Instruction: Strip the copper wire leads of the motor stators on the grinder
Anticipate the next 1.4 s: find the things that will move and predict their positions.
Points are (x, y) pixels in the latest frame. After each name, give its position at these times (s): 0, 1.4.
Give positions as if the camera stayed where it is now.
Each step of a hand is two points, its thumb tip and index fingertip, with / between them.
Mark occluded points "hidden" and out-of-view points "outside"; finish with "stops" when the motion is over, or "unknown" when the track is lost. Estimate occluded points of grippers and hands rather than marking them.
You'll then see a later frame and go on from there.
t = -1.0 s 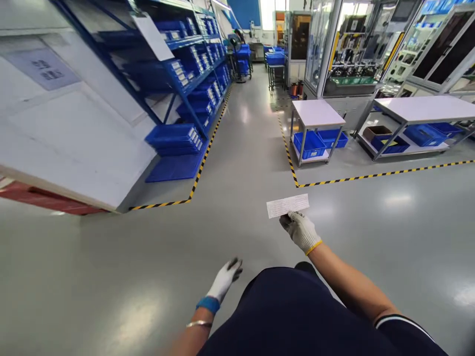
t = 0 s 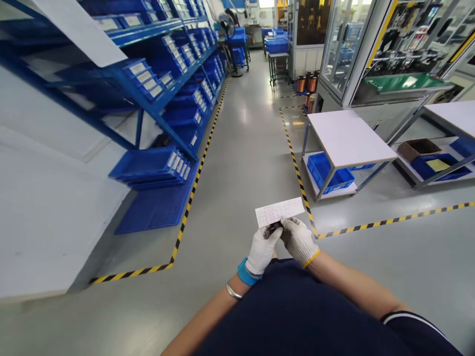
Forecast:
white paper slip: (280, 211) (274, 145)
left hand: (282, 228)/(281, 218) (271, 150)/(272, 153)
right hand: (282, 219)/(285, 221) (276, 148)/(278, 151)

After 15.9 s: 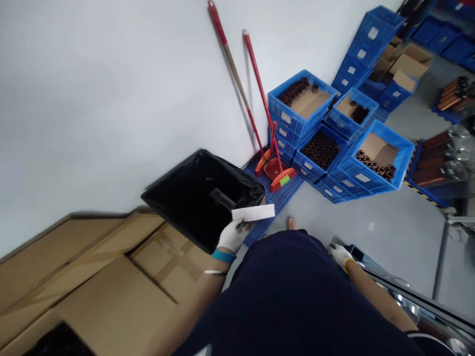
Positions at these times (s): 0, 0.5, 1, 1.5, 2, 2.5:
white paper slip: hidden hidden (291, 157) (278, 132) (263, 125) (263, 127)

